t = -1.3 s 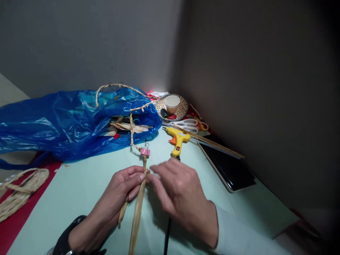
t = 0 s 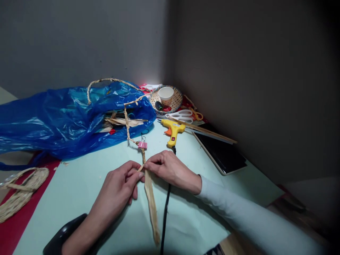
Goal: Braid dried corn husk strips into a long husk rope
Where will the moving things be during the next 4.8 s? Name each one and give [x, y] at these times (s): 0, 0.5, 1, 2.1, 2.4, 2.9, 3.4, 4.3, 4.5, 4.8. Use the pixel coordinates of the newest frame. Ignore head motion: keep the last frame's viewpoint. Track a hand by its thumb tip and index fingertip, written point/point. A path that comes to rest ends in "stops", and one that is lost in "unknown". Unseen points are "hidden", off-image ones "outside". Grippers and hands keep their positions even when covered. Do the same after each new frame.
left hand: [143, 170]/[143, 175] [154, 188]/[159, 184] [149, 166]/[151, 163] unknown
right hand: [147, 165]/[153, 177] [148, 168]/[151, 180] [146, 168]/[145, 184] [140, 181]/[144, 178] [145, 166]/[147, 179] [150, 169]/[149, 176] [148, 170]/[147, 176] [151, 173]/[152, 180] [148, 181]/[150, 185] [137, 202]/[142, 200]

